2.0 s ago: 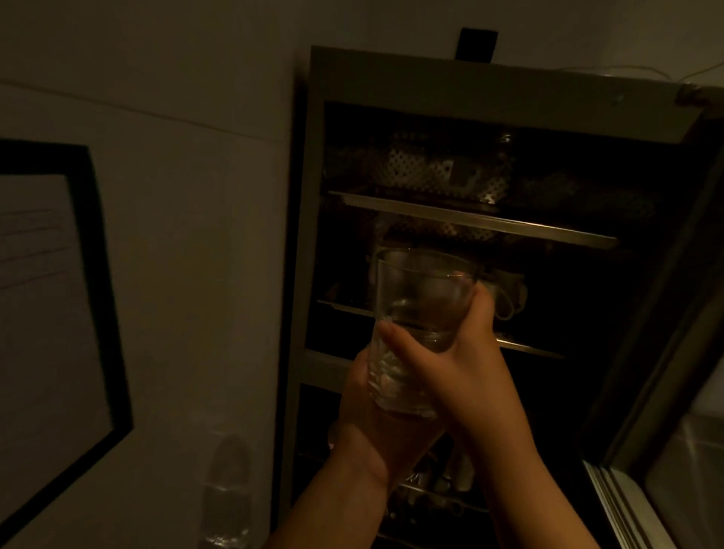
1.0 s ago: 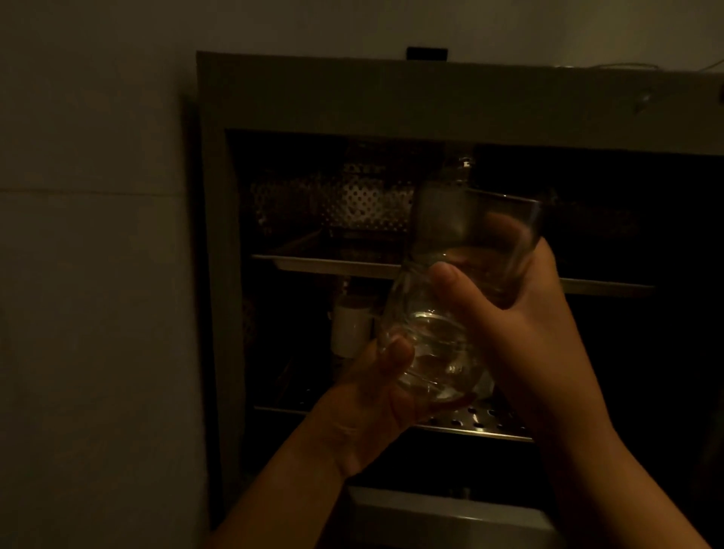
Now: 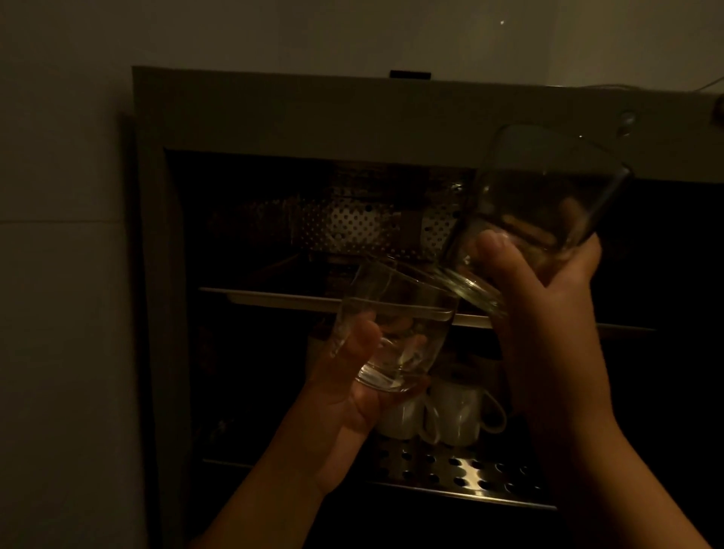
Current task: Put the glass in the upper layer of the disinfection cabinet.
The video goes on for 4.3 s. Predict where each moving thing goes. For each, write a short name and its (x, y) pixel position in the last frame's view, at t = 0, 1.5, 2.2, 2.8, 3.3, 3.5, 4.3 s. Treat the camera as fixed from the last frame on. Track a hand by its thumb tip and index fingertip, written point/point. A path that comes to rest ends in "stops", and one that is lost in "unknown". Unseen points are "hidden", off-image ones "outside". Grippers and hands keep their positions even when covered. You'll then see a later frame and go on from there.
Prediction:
tall clear glass: (532, 221) (515, 268) (510, 277) (503, 270) (486, 252) (478, 251) (477, 254)
short clear glass: (394, 326) (359, 272) (385, 273) (380, 261) (392, 244) (397, 249) (399, 261)
left hand: (385, 334)/(413, 309) (395, 299)/(305, 242) (420, 305)/(341, 202) (416, 287)/(356, 208) (424, 275)/(382, 204) (425, 271)/(389, 210) (420, 257)/(387, 227)
right hand: (479, 242)/(562, 191) (489, 300)/(570, 248) (484, 316)/(584, 259) (483, 302)/(568, 243) (467, 272)/(513, 212) (462, 264)/(499, 204) (467, 257)/(492, 211)

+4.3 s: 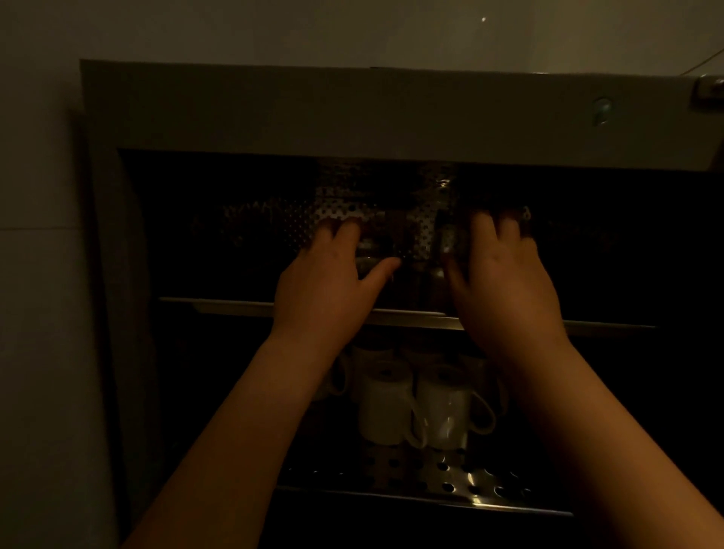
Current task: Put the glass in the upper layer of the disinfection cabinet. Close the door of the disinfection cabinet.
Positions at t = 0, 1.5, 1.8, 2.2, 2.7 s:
tall clear glass: (455, 249) (469, 263) (469, 263) hidden hidden
short clear glass: (368, 258) (351, 286) hidden hidden hidden
left hand: (396, 254)/(362, 225) outside unknown
right hand: (445, 253)/(469, 205) outside unknown

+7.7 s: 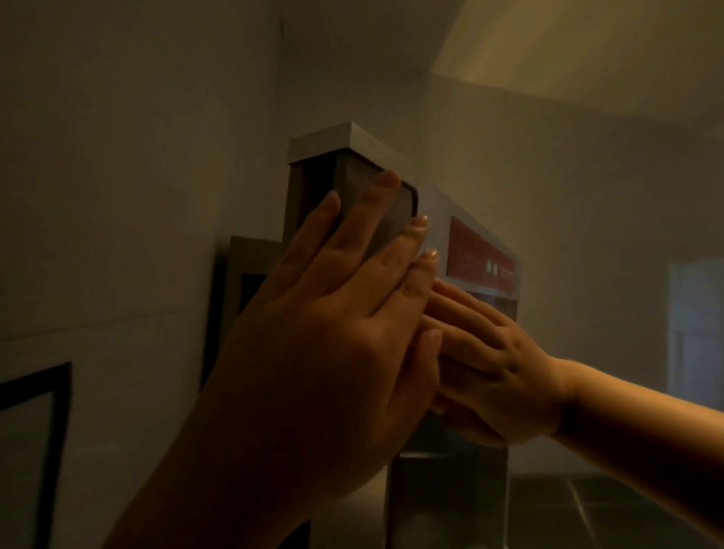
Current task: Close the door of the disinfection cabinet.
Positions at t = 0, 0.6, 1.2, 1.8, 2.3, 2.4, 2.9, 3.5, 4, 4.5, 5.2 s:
upper cabinet door with red control panel: (424, 396) (381, 398) (373, 396) (372, 385) (356, 434) stops
lower cabinet door with recessed handle: hidden hidden hidden hidden (452, 532) (452, 532) (452, 532) outside outside outside outside
left hand: (446, 313)/(437, 242) (346, 351)/(342, 308) (334, 380)/(327, 322) (329, 396)/(323, 331) (338, 417)/(325, 362) (342, 433)/(330, 379) outside/(404, 509) outside outside outside outside
right hand: (410, 368)/(381, 310) (343, 368)/(343, 312) (351, 372)/(353, 329) (346, 370)/(346, 332) (373, 421)/(360, 382) (384, 445)/(367, 402) outside/(446, 545) outside outside outside outside

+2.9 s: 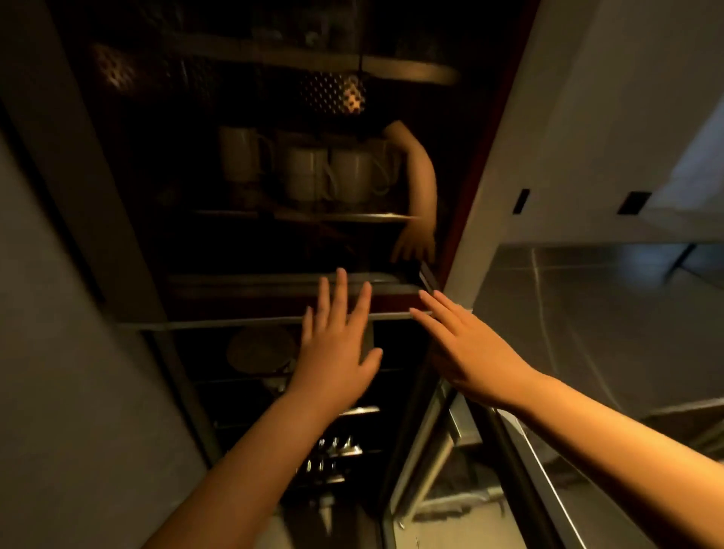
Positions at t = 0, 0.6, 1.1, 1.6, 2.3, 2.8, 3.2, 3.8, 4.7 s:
lower cabinet door with recessed handle: (475, 464) (531, 536) (522, 544) (481, 548) (324, 531) (307, 477) (308, 435) (309, 417) (397, 427)
left hand: (382, 341)/(365, 275) (593, 528)/(553, 447) (587, 529)/(546, 450) (502, 524)/(487, 448) (359, 447)/(322, 393) (317, 421)/(295, 369) (283, 406)/(282, 360) (281, 376)/(276, 333) (300, 421)/(251, 393)
right hand: (434, 358)/(412, 306) (515, 444)/(496, 398) (512, 439)/(496, 398) (474, 438)/(464, 393) (355, 440)/(360, 390) (321, 403)/(331, 359) (318, 397)/(317, 349) (317, 383)/(309, 336) (313, 420)/(290, 371)

